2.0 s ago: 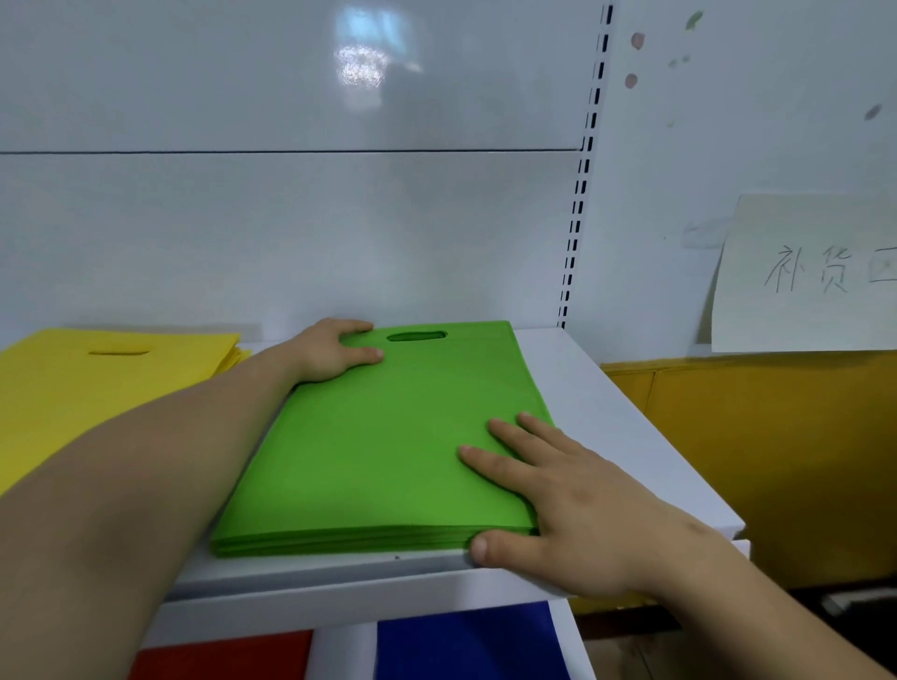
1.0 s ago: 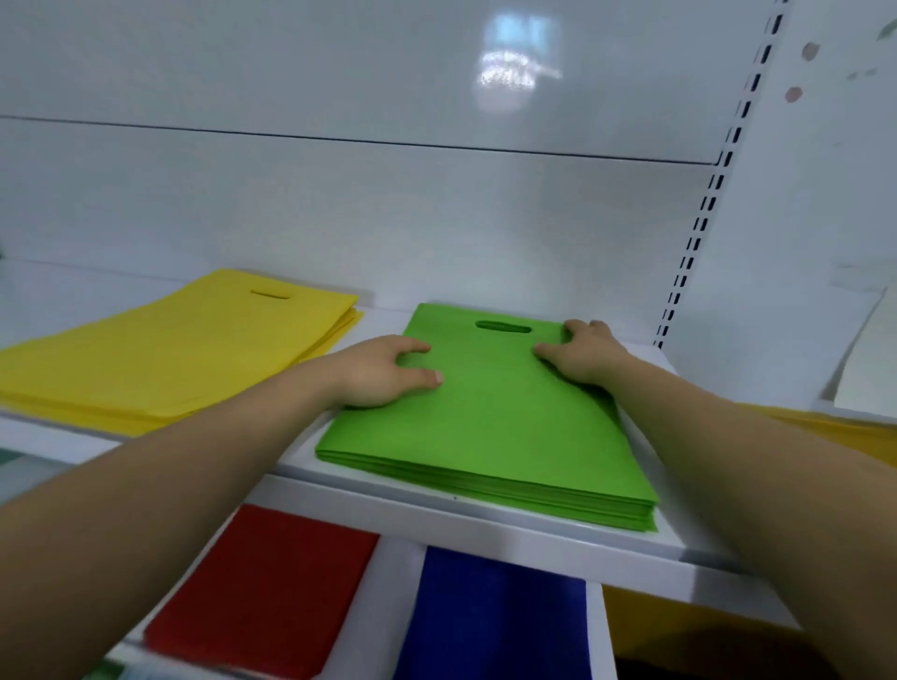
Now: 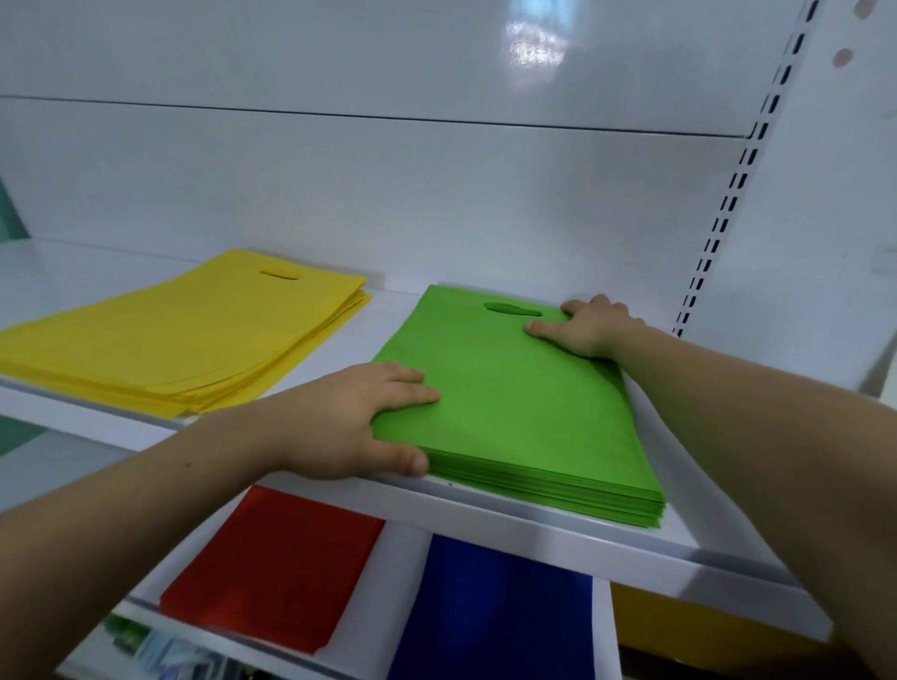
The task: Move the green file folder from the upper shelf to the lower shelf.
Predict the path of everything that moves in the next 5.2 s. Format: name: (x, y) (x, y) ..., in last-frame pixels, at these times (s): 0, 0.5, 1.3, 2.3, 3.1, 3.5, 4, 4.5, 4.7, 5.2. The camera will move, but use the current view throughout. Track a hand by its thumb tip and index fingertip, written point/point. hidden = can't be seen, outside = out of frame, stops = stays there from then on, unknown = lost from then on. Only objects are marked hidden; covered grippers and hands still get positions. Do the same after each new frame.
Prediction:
stack of green bags: (510, 388) (510, 388) (500, 389) (361, 299) stops
stack of yellow bags: (189, 331) (189, 331) (189, 331) (189, 331) (100, 321) (135, 319) stops
left hand: (428, 459)/(449, 380) (450, 479)/(468, 384) (474, 352)/(464, 313) (242, 319)/(233, 283) (12, 365)/(145, 320) (14, 378)/(150, 324) outside/(135, 321) (10, 369)/(139, 326) (3, 381)/(133, 329) (16, 382)/(138, 326)
right hand: (523, 324)/(561, 304) (518, 325)/(543, 297) (504, 391)/(522, 353) (350, 351)/(375, 313) (284, 292)/(342, 271) (284, 284)/(342, 258) (275, 285)/(335, 266) (282, 285)/(344, 269) (275, 285)/(339, 267) (277, 283)/(338, 265)

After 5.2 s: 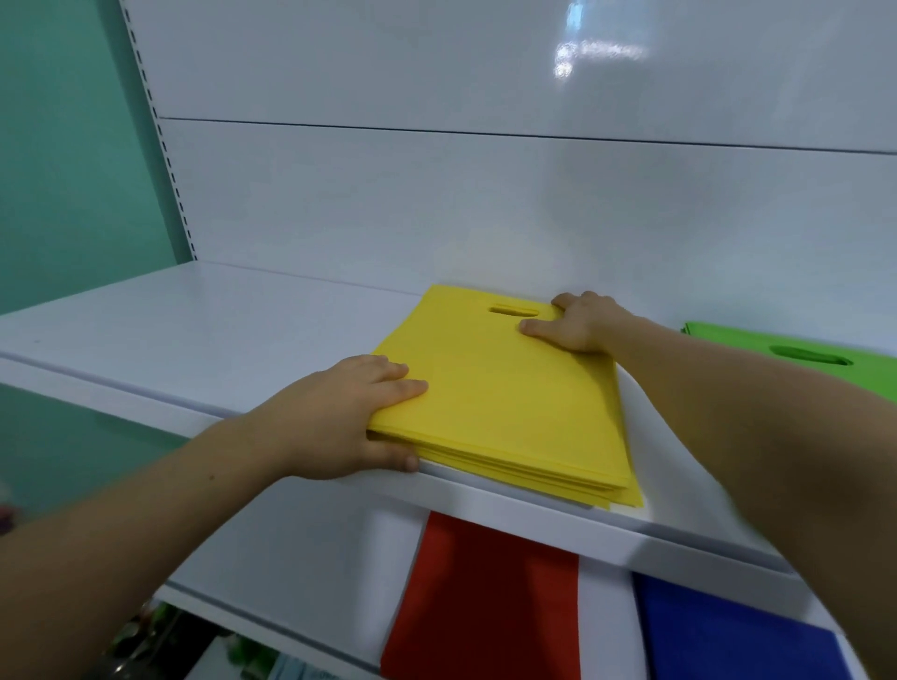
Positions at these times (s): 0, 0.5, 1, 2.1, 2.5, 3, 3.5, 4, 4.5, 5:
stack of yellow bags: (500, 388) (500, 382) (497, 382) (503, 383) (505, 386) (498, 384) (493, 383) (464, 379) stops
left hand: (416, 461)/(429, 376) (417, 459)/(430, 374) (409, 455)/(427, 371) (425, 448)/(443, 379) (427, 457)/(444, 378) (447, 353)/(439, 330) (480, 322)/(479, 285) (482, 326)/(480, 295) (488, 316)/(480, 298) (486, 302)/(474, 287)
right hand: (519, 320)/(557, 298) (528, 311)/(571, 293) (523, 314)/(561, 297) (518, 320)/(558, 292) (513, 324)/(551, 302) (514, 321)/(550, 292) (518, 337)/(550, 323) (478, 403)/(514, 375) (469, 468)/(528, 406) (500, 478)/(544, 404)

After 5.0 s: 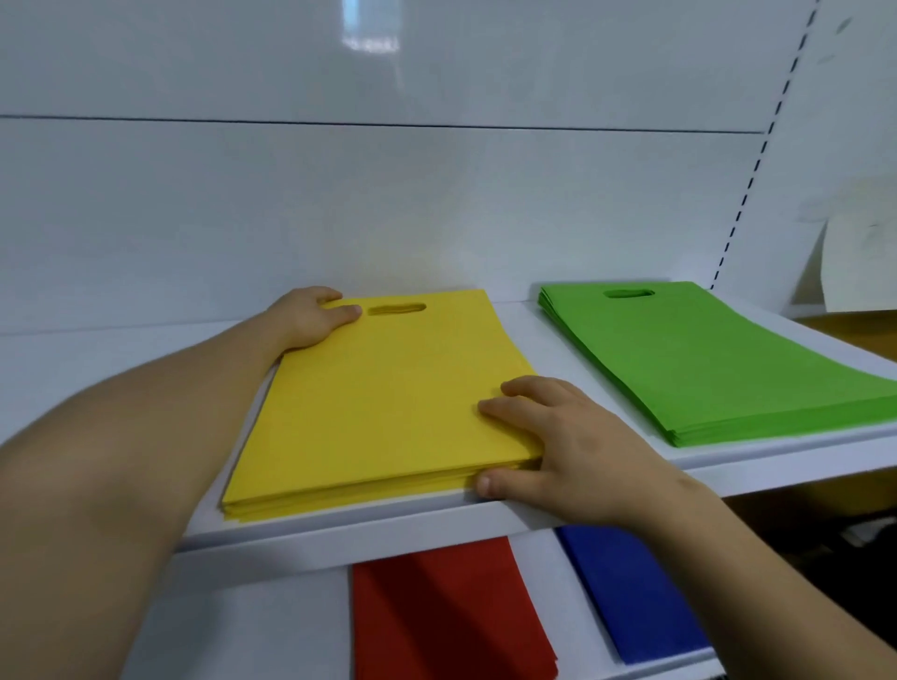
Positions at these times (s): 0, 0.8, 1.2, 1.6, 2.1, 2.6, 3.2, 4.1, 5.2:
stack of yellow bags: (392, 395) (388, 394) (391, 395) (393, 395) (397, 397) (409, 385) (417, 386) (422, 391) (404, 378)
left hand: (362, 307)/(340, 294) (356, 302)/(346, 290) (352, 311)/(344, 293) (345, 299)/(337, 285) (349, 298)/(333, 278) (336, 373)/(323, 328) (377, 501)/(370, 394) (378, 501)/(370, 403) outside/(282, 492)
right hand: (475, 490)/(470, 397) (486, 467)/(462, 390) (485, 471)/(463, 387) (471, 475)/(470, 383) (491, 401)/(487, 356) (439, 301)/(470, 272) (421, 313)/(456, 282) (405, 314)/(432, 288) (407, 371)/(448, 312)

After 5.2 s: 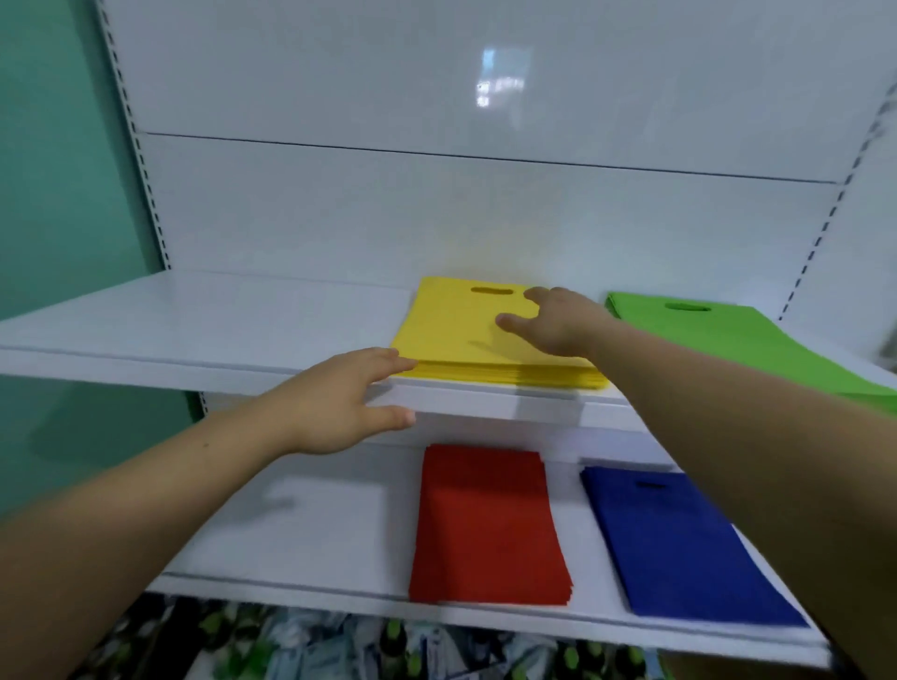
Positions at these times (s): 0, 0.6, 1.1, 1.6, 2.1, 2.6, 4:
left hand: (420, 418)/(421, 354) (438, 634)/(437, 536) outside/(469, 641) (444, 620)/(432, 560) (471, 607)/(452, 537) (467, 618)/(458, 548) (461, 617)/(459, 560)
right hand: (496, 315)/(529, 288) (550, 478)/(580, 408) (642, 619)/(658, 540) (548, 534)/(570, 495) (506, 499)/(526, 472) (496, 479)/(518, 456) (491, 474)/(511, 458)

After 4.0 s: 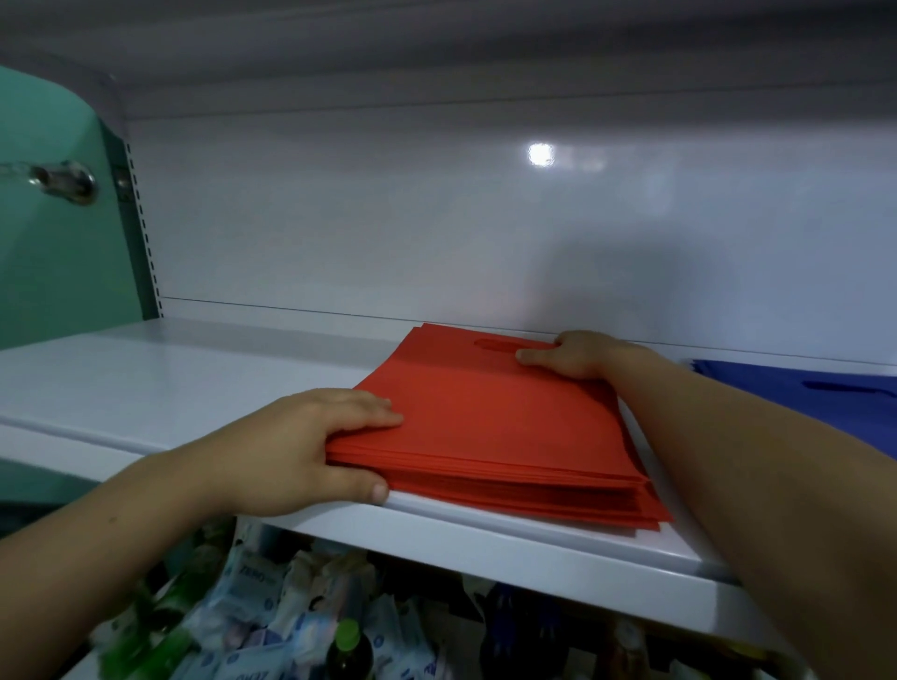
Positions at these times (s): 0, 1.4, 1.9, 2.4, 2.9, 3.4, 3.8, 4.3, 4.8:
stack of red bags: (493, 418) (496, 417) (502, 416) (498, 413) (502, 417) (497, 415) (485, 412) (487, 418) (465, 419)
left hand: (389, 506)/(417, 417) (406, 480)/(421, 396) (409, 475)/(415, 390) (400, 490)/(410, 385) (401, 503)/(411, 389) (398, 484)/(410, 398) (400, 367)/(401, 363) (458, 354)/(455, 334) (461, 359)/(452, 341)
right hand: (515, 353)/(555, 354) (518, 350)/(557, 334) (532, 342)/(569, 334) (525, 348)/(561, 339) (524, 351)/(566, 353) (524, 349)/(565, 340) (523, 341)/(562, 319) (518, 411)/(543, 393) (463, 486)/(508, 429)

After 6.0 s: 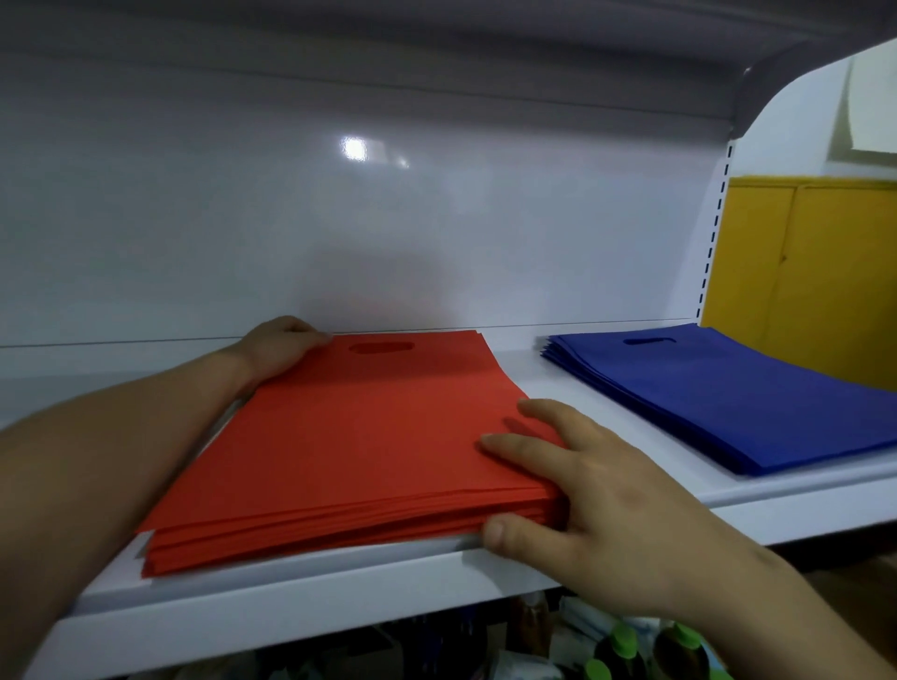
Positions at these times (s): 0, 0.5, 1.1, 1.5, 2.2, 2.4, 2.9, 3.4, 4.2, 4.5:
stack of red bags: (371, 435) (369, 436) (373, 425) (406, 418) (406, 417) (405, 417) (411, 417) stops
left hand: (332, 333)/(322, 339) (333, 334)/(332, 333) (339, 345)/(318, 331) (296, 584)/(329, 430) (328, 531)/(321, 447) (325, 523)/(314, 444) (314, 533)/(322, 434) (328, 542)/(319, 439) (343, 538)/(333, 428) (343, 559)/(340, 443)
right hand: (497, 543)/(468, 423) (496, 549)/(462, 428) (500, 495)/(463, 411) (410, 366)/(435, 331) (410, 342)/(434, 323) (400, 350)/(426, 334) (404, 348)/(431, 342) (408, 342)/(437, 352) (408, 346)/(434, 340) (408, 348)/(437, 342)

